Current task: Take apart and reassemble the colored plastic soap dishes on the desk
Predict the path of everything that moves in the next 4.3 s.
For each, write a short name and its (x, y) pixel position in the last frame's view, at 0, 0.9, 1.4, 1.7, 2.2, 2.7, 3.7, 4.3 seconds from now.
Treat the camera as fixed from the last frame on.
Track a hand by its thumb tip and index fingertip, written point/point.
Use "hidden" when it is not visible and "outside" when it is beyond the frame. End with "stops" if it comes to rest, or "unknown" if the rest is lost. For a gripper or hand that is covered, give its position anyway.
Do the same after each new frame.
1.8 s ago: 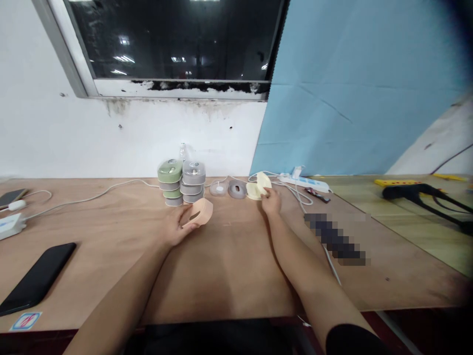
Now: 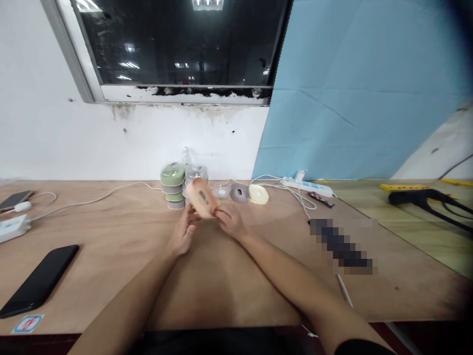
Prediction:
peach soap dish tray: (202, 198) (240, 188) stops
gray soap dish tray: (197, 175) (197, 175) (197, 175) (197, 175) (196, 178) (215, 217) (211, 235) (211, 239)
clear soap dish lid: (197, 171) (197, 171) (197, 171) (197, 171) (196, 173) (216, 213) (212, 225) (213, 207)
cream soap dish base: hidden hidden hidden hidden hidden (203, 231) (209, 252) (206, 247)
right hand: (217, 216)/(211, 215) (244, 196)/(239, 191) (243, 197)/(239, 190) (238, 189)/(239, 180) (192, 185)/(202, 167) (221, 237)/(225, 214) (226, 231)/(223, 217) (216, 237)/(207, 229)

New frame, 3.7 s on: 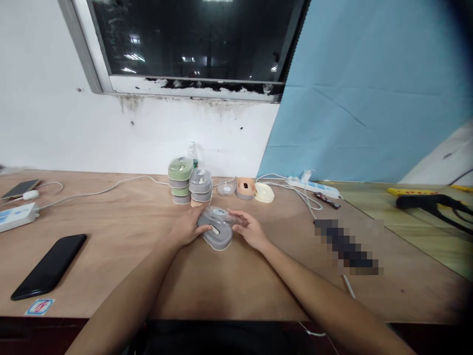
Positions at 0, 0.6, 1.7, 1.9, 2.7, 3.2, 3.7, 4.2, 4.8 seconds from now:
gray soap dish tray: (217, 231) (218, 235) (219, 231) (218, 232) (214, 215) (221, 217) (253, 188) (252, 185) (248, 185)
clear soap dish lid: (219, 221) (222, 203) (227, 184) stops
cream soap dish base: (219, 247) (218, 241) (218, 241) (218, 241) (218, 241) (218, 241) (220, 229) stops
left hand: (210, 224)/(209, 206) (213, 217)/(213, 206) (217, 226)/(213, 209) (216, 231)/(212, 210) (210, 221)/(209, 212) (208, 219)/(212, 216) (211, 220)/(210, 210) (212, 222)/(212, 218) (213, 223)/(214, 220)
right hand: (233, 227)/(230, 213) (223, 233)/(214, 225) (229, 192)/(226, 189) (229, 196)/(226, 193) (226, 225)/(225, 206) (232, 219)/(229, 204) (256, 196)/(258, 198) (250, 193)/(250, 194) (248, 190)/(243, 197)

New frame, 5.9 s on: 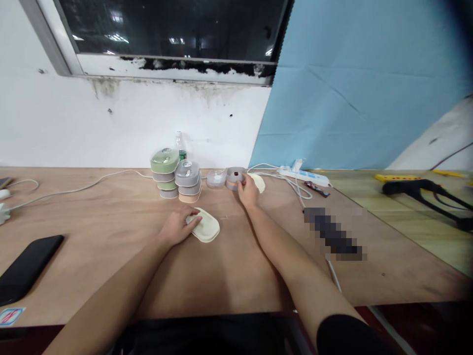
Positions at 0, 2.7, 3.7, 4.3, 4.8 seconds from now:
cream soap dish base: (204, 225) (257, 180) (268, 170) (255, 178) (255, 178)
right hand: (239, 182)/(242, 175) (261, 180)/(262, 184) (271, 179)/(275, 179) (252, 186)/(256, 181) unknown

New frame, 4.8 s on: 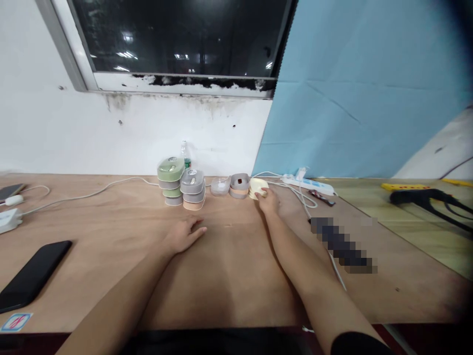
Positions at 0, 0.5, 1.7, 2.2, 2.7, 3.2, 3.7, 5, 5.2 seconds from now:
green soap dish tray: (171, 171) (171, 169) (216, 225) (212, 225) (212, 222) (213, 221) (213, 222) (204, 206) (206, 208)
clear soap dish lid: (171, 165) (171, 164) (218, 220) (220, 214) (217, 168) (217, 184) stops
cream soap dish base: hidden hidden hidden hidden hidden hidden hidden (228, 205) (266, 180)
left hand: (205, 228)/(205, 221) (182, 189)/(170, 175) (217, 239)/(213, 216) (214, 239)/(208, 210) (214, 240)/(213, 224) (215, 240)/(213, 225) (214, 240)/(211, 225) (198, 214)/(197, 216) (200, 216)/(198, 217)

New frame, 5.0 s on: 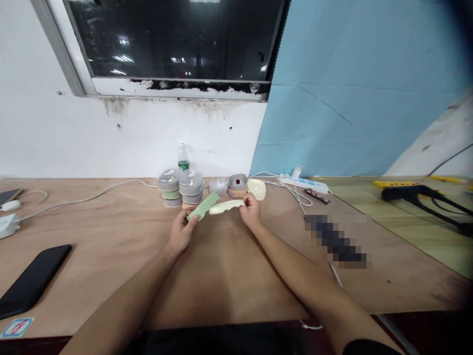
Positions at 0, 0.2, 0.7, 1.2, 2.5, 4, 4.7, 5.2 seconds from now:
green soap dish tray: (202, 207) (204, 209) (214, 221) (214, 223) (237, 181) (236, 177) stops
cream soap dish base: (226, 206) (262, 181) (280, 180) (256, 183) stops
left hand: (197, 215)/(196, 217) (199, 217)/(197, 218) (210, 230)/(207, 225) (212, 232)/(208, 226) (200, 224)/(196, 205) (203, 225)/(204, 216) (202, 222)/(202, 215) (200, 219)/(200, 213)
right hand: (240, 204)/(244, 204) (268, 193)/(271, 193) (274, 186)/(282, 182) (256, 191)/(252, 185) (240, 190)/(243, 183) (236, 184)/(233, 182) (208, 193)/(209, 182) (192, 197)/(197, 181)

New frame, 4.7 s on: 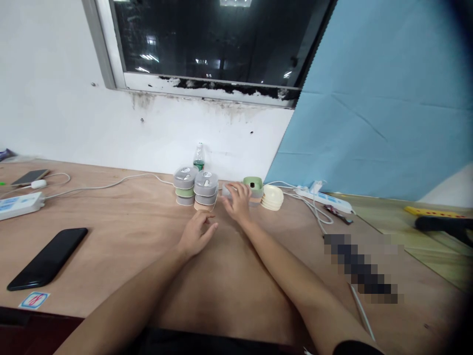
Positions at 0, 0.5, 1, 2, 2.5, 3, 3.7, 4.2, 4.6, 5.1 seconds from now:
gray soap dish with cream base: (205, 184) (207, 184) (216, 218) (228, 235) (226, 235) (226, 236) (227, 238) (226, 238) (224, 233) (222, 228)
clear soap dish lid: (206, 178) (208, 178) (218, 213) (230, 226) (241, 210) (241, 219) (231, 175) (227, 190) stops
right hand: (223, 196)/(225, 185) (206, 198)/(213, 183) (226, 239)/(229, 220) (250, 229)/(235, 217) (264, 209)/(256, 206) (257, 214)/(255, 203) (246, 174)/(242, 173) (227, 184)/(230, 186) (229, 188)/(232, 185) (232, 235)/(230, 222)

